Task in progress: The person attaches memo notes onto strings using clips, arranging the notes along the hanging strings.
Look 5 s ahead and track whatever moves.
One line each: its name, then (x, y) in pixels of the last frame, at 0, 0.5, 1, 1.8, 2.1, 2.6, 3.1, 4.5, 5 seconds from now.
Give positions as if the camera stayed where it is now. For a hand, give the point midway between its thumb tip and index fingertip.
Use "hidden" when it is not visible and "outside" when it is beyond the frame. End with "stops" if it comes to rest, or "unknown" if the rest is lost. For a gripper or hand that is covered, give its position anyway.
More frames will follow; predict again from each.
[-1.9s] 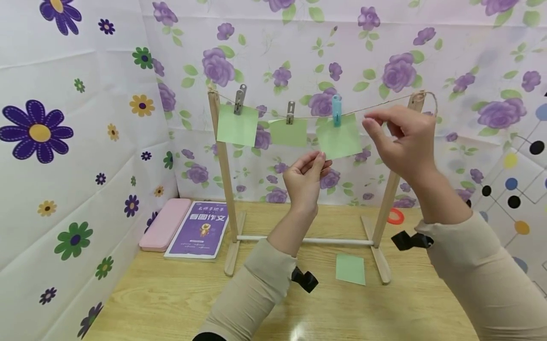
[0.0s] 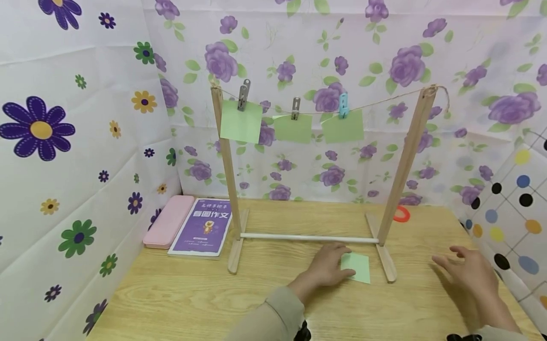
green memo note: (356, 267) (350, 270) (344, 266) (349, 210) (358, 192) (365, 172) (370, 157) (394, 132) (395, 128)
red clip: (447, 268) (447, 267) (449, 264) (444, 217) (448, 186) (436, 149) (440, 122) (420, 80) (413, 85)
left hand: (347, 258) (337, 261) (328, 267) (333, 214) (339, 199) (342, 182) (348, 170) (369, 148) (371, 145)
right hand: (433, 249) (436, 265) (443, 262) (443, 215) (449, 186) (437, 147) (441, 119) (417, 64) (408, 67)

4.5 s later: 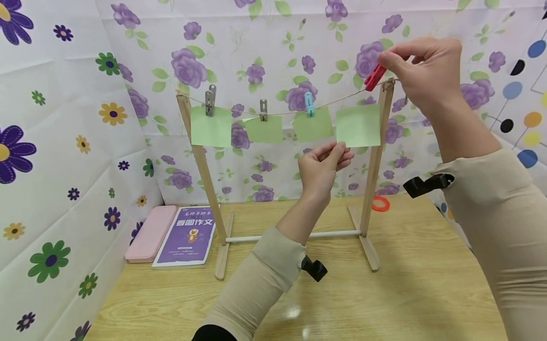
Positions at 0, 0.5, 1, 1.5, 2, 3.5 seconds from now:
green memo note: (358, 126) (359, 123) (361, 119) (362, 117) (363, 118) (368, 116)
red clip: (375, 76) (370, 80) (368, 86) (367, 91) (365, 93) (360, 90)
left hand: (339, 143) (341, 140) (342, 137) (343, 136) (346, 138) (356, 149)
right hand: (374, 60) (366, 64) (361, 70) (360, 76) (357, 79) (388, 58)

